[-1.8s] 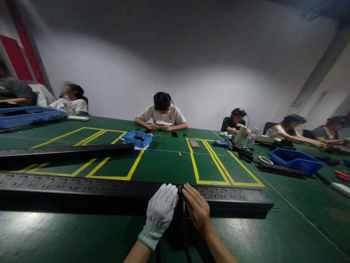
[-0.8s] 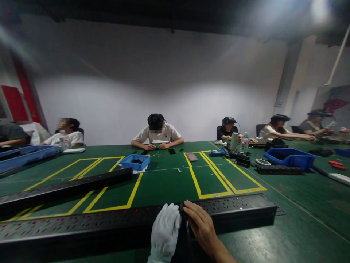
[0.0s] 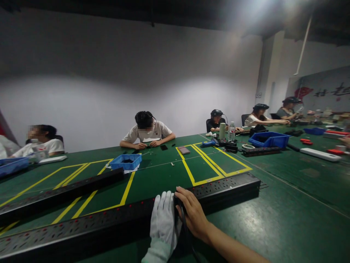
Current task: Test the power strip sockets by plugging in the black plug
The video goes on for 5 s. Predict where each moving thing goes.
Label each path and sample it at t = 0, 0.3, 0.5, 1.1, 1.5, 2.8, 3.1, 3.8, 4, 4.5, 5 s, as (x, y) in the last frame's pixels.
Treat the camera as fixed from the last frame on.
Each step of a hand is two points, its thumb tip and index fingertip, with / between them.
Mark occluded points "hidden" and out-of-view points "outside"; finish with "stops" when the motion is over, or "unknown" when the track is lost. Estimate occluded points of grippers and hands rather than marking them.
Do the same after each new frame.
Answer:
right hand: (180, 205)/(174, 194) (181, 205)/(174, 195) (181, 204)/(174, 195) (183, 206)/(174, 194) (184, 206)/(174, 194) (185, 213)/(175, 196) (185, 212)/(175, 196) (185, 211)/(176, 199) (184, 212)/(175, 203) (181, 209)/(173, 197) (182, 199)/(175, 193)

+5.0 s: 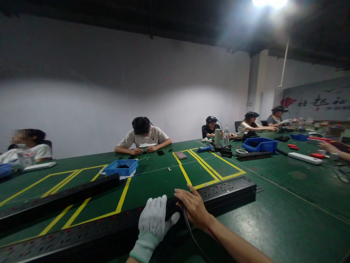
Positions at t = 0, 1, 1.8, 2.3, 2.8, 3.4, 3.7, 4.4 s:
black plug with cord: (178, 202) (167, 203) (184, 207) (189, 211) (188, 208) stops
long black power strip: (140, 221) (134, 226) (147, 229) (154, 229) stops
left hand: (174, 212)/(165, 197) (158, 220)/(149, 204) (178, 231)/(165, 210) (184, 225)/(181, 206) stops
right hand: (181, 201)/(175, 195) (167, 201)/(163, 197) (199, 229)/(191, 194) (193, 227)/(185, 205) (194, 219)/(185, 206) stops

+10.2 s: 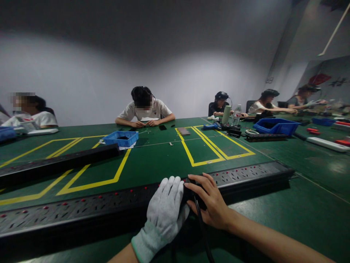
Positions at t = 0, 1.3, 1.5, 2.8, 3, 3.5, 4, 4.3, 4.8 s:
black plug with cord: (189, 186) (189, 186) (189, 186) (189, 186) (189, 186) (189, 187) (190, 181) (194, 184) (181, 178)
long black power strip: (151, 201) (151, 201) (151, 201) (151, 201) (151, 201) (151, 201) (144, 204) (137, 206) (127, 209)
left hand: (184, 201)/(184, 183) (182, 199)/(183, 182) (182, 199)/(183, 182) (181, 199)/(183, 183) (183, 199)/(183, 183) (184, 199)/(183, 182) (187, 203)/(183, 183) (178, 202)/(176, 183) (162, 204)/(161, 185)
right hand: (192, 198)/(186, 185) (193, 198)/(186, 186) (193, 198)/(186, 186) (187, 213)/(186, 186) (187, 216)/(186, 186) (186, 214)/(186, 186) (192, 181)/(185, 174) (194, 200)/(188, 189) (177, 175)/(174, 171)

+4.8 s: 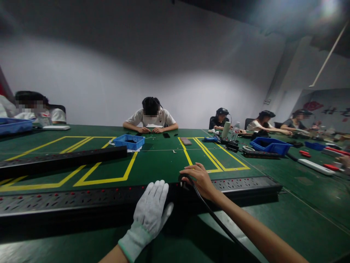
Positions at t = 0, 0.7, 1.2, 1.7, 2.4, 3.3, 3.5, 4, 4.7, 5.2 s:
black plug with cord: (186, 180) (181, 191) (185, 189) (200, 191) (199, 189) stops
long black power strip: (141, 201) (141, 201) (146, 202) (158, 200) (162, 198) stops
left hand: (168, 201)/(169, 184) (167, 200)/(168, 184) (169, 199)/(174, 185) (192, 200)/(192, 185) (190, 200)/(192, 186) (193, 203)/(191, 186) stops
right hand: (182, 177)/(180, 174) (181, 197)/(177, 188) (184, 190)/(182, 189) (204, 191)/(200, 187) (202, 196)/(198, 186) (205, 196)/(201, 186) (205, 197)/(203, 190) stops

